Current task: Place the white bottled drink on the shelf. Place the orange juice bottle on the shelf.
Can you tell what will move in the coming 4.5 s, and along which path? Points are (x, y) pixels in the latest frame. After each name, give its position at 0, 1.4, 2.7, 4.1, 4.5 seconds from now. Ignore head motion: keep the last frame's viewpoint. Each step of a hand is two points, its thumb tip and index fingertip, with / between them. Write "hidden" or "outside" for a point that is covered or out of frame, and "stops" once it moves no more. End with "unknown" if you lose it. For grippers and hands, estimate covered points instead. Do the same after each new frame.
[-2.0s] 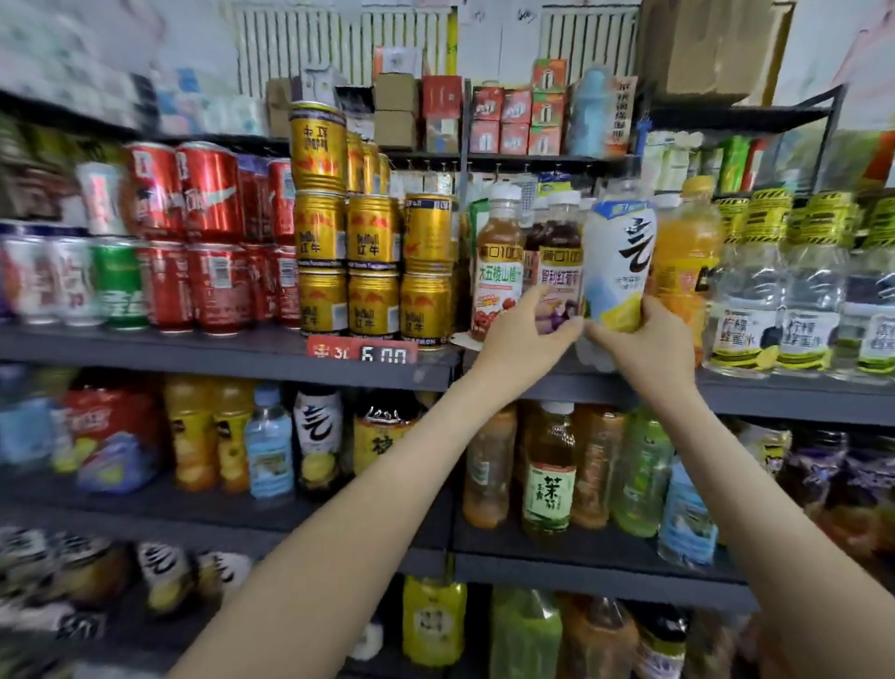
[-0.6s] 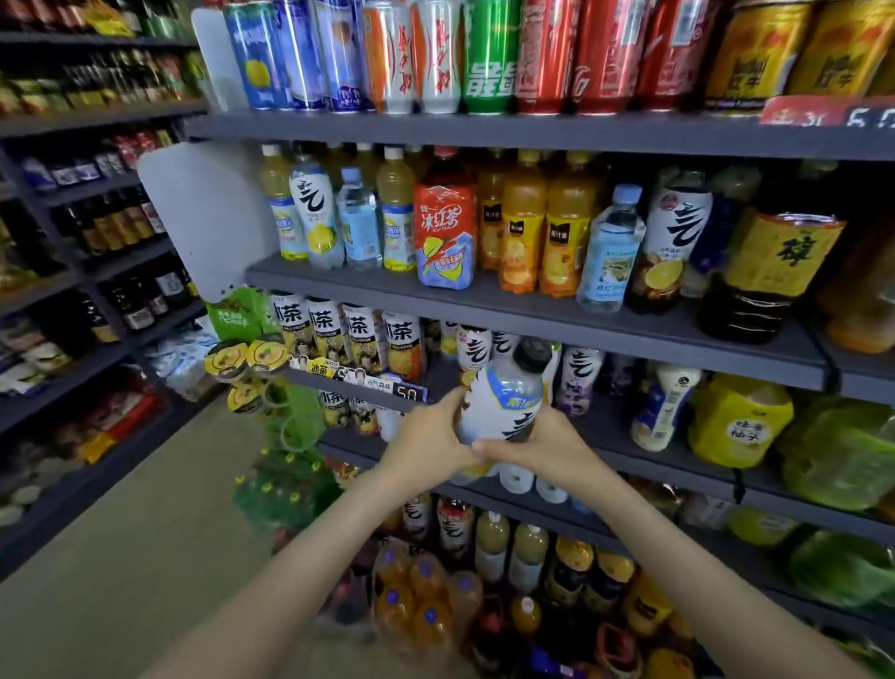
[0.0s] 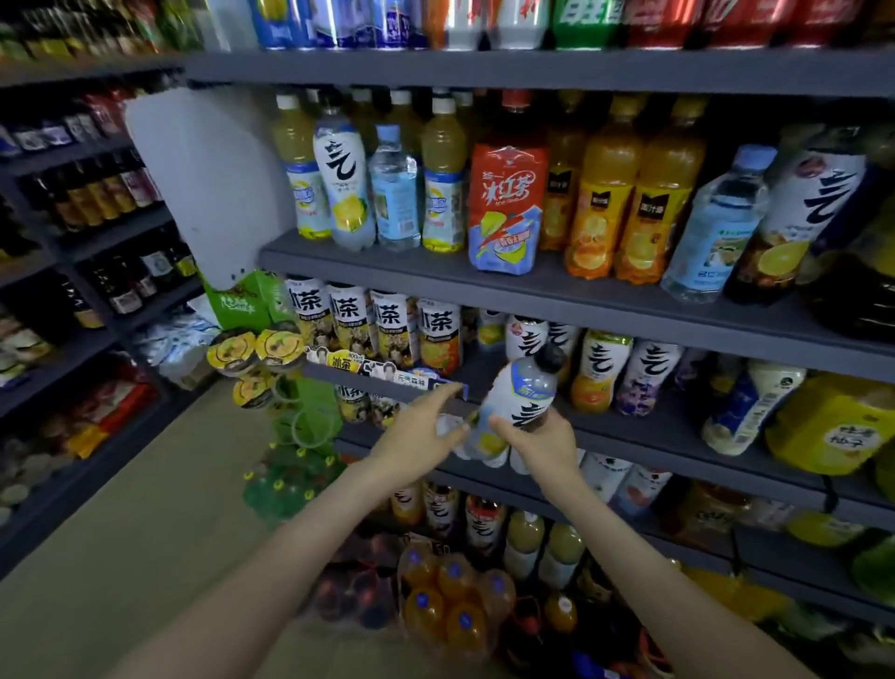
white lemon sparkling water bottle: (513, 403) (480, 341) hidden (477, 352) (477, 352)
left hand: (467, 422)/(460, 377) (443, 368)/(448, 342) outside outside outside
right hand: (493, 419)/(510, 399) (464, 362)/(482, 354) outside outside outside

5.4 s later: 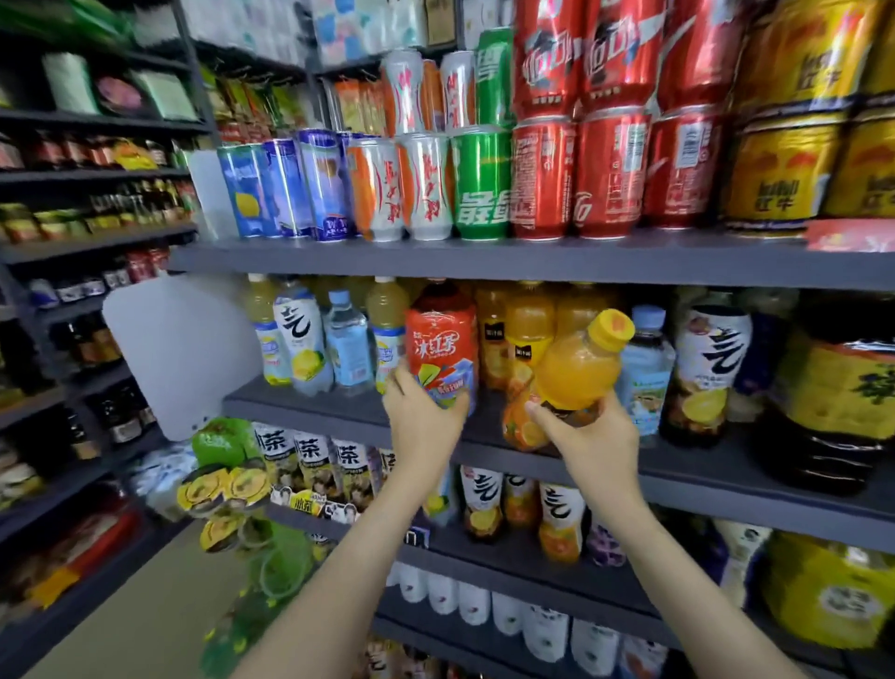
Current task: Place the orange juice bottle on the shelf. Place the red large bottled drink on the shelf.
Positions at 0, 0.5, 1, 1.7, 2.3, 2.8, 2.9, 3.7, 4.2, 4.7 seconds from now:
orange juice bottle: (566, 381) (498, 369) (463, 345) (416, 337) hidden hidden hidden hidden hidden hidden
large red iced tea bottle: (442, 350) (443, 347) (350, 382) (401, 484) outside hidden hidden hidden hidden hidden
left hand: (465, 388)/(406, 357) (472, 365)/(408, 343) (356, 398)/(309, 369) (392, 525)/(384, 455) outside unknown
right hand: (528, 403)/(556, 377) (483, 386)/(516, 375) (455, 360)/(497, 348) (363, 493)/(412, 474) outside unknown

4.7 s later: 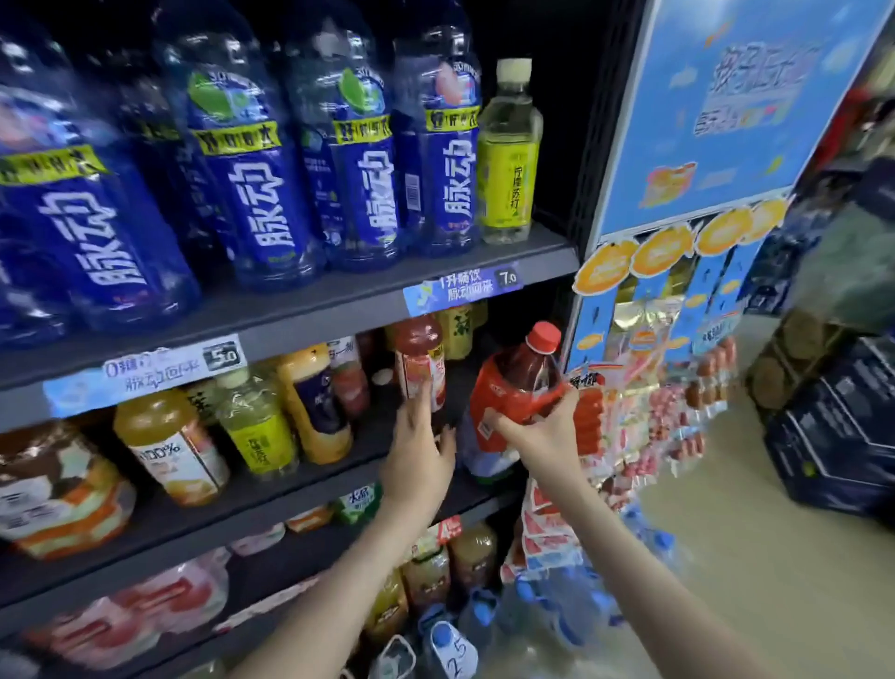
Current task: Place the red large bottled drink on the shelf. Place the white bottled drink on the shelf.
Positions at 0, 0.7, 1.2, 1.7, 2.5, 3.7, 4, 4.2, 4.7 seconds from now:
large red iced tea bottle: (512, 403) (463, 474) outside outside (451, 508) (422, 489) stops
left hand: (448, 426)/(425, 373) (496, 516)/(428, 482) outside outside (419, 550)/(380, 506) (268, 658)/(259, 629) outside unknown
right hand: (485, 415)/(538, 379) (443, 510)/(482, 448) outside outside (426, 524)/(474, 489) (305, 629)/(306, 606) outside unknown

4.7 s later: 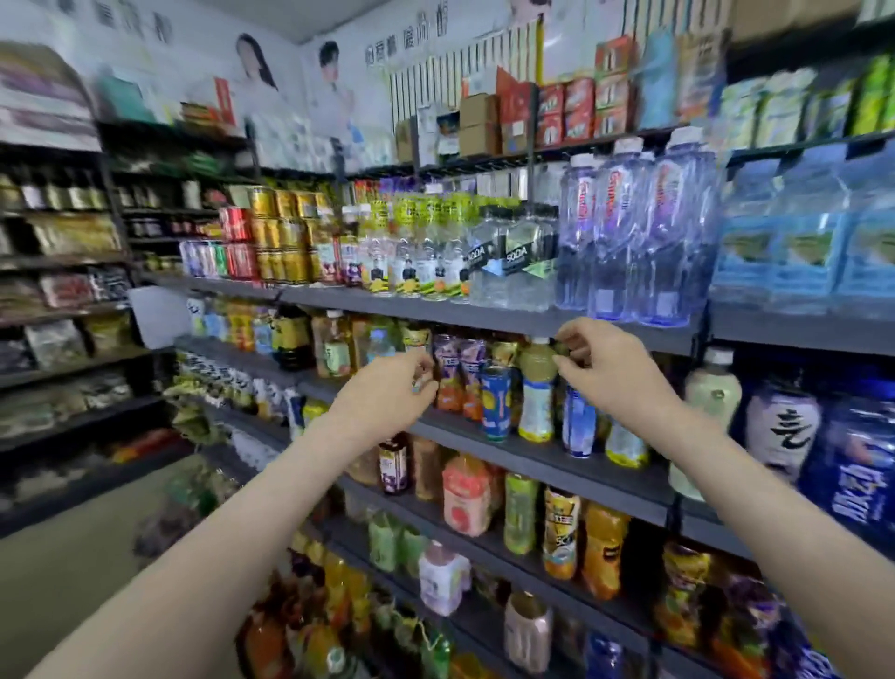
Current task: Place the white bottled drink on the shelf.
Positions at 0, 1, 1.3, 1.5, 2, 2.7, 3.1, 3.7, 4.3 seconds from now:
left hand: (436, 376)/(433, 360) (272, 285)/(279, 274) (322, 279)/(331, 268) (362, 280)/(365, 268) (491, 324)/(503, 305) (599, 413)/(611, 395) (471, 433)/(477, 416) (238, 396)/(244, 389) (184, 366)/(188, 359)
right hand: (554, 356)/(555, 340) (308, 281)/(311, 271) (351, 278)/(359, 267) (397, 276)/(409, 263) (561, 344)/(576, 329) (682, 461)/(703, 448) (533, 450)/(545, 438) (277, 391)/(285, 380) (216, 353)/(232, 341)

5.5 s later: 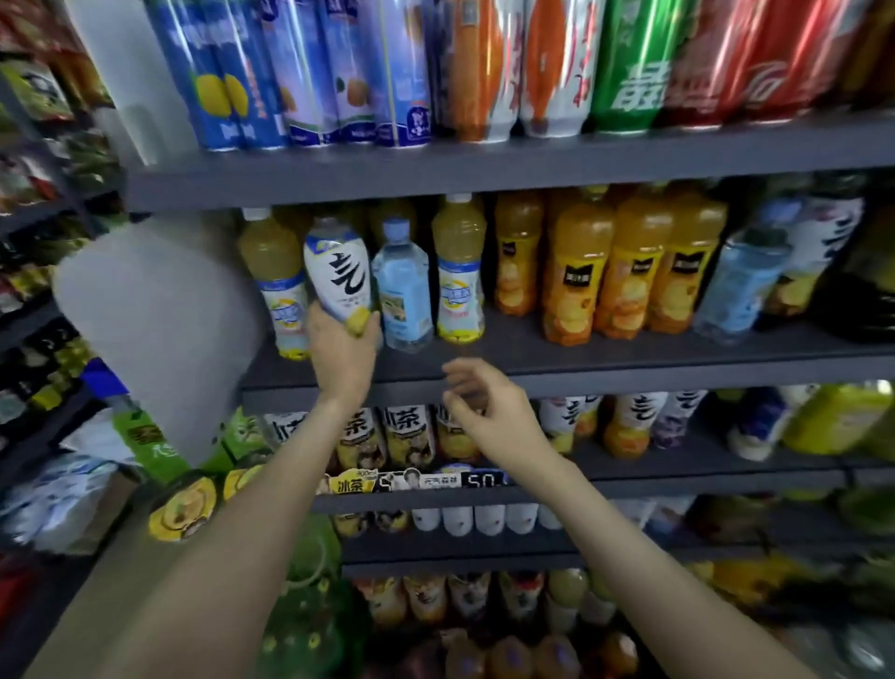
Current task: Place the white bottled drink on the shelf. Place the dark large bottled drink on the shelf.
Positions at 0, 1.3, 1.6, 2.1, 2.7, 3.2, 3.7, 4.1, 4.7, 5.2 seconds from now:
white lemon sparkling water bottle: (340, 276) (661, 479) (635, 468) (553, 408) (562, 423) stops
dark soda bottle with white label and black cap: (559, 420) (560, 404) (539, 483) (491, 487) (657, 489) (792, 486) (894, 483) (838, 453) (768, 405) (780, 413)
cream drink bottle with blue label: (768, 420) (768, 420) (768, 420) (768, 420) (768, 420) (768, 420) (773, 401) (716, 460) (710, 461) (807, 478)
left hand: (374, 313)/(335, 304) (579, 423)/(539, 409) (578, 486)/(541, 465) (527, 504)/(495, 479) (655, 516)/(631, 471) (767, 508)/(757, 456) (799, 431)/(756, 401) (764, 476)/(727, 461) (735, 495)/(722, 467) (846, 528)/(821, 478)
right hand: (445, 389)/(441, 365) (614, 493)/(628, 485) (595, 488)/(610, 467) (539, 427)/(565, 409) (640, 518)/(656, 476) (749, 499)/(784, 472) (841, 482)/(891, 468) (797, 456)/(835, 437) (750, 406)/(770, 392) (856, 472)/(823, 440)

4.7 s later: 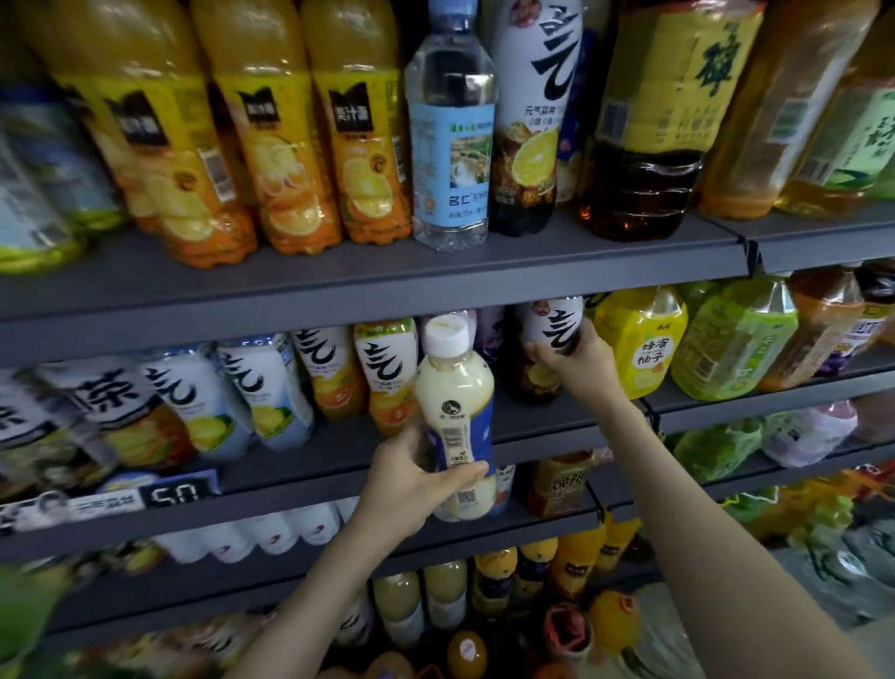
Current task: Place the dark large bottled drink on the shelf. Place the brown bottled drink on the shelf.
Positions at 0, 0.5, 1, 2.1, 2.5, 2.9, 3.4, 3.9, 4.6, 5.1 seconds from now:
cream drink bottle with blue label: (456, 420) (480, 430) (639, 316) outside (716, 103) (613, 112) (604, 133) (604, 133) hidden hidden
large brown tea bottle with yellow label: (667, 105) (667, 105) (667, 105) (639, 125) (540, 165) (477, 156) (725, 376) outside outside outside
left hand: (479, 464)/(463, 427) (513, 512)/(499, 428) (666, 431)/(653, 300) (760, 93)/(624, 45) (682, 154)/(515, 72) (625, 111)/(437, 26) outside/(720, 273) outside outside outside
right hand: (530, 344)/(557, 325) (519, 410)/(497, 362) (661, 374)/(621, 259) outside (720, 102)/(744, 65) (601, 88)/(628, 91) (806, 329)/(761, 308) outside outside outside

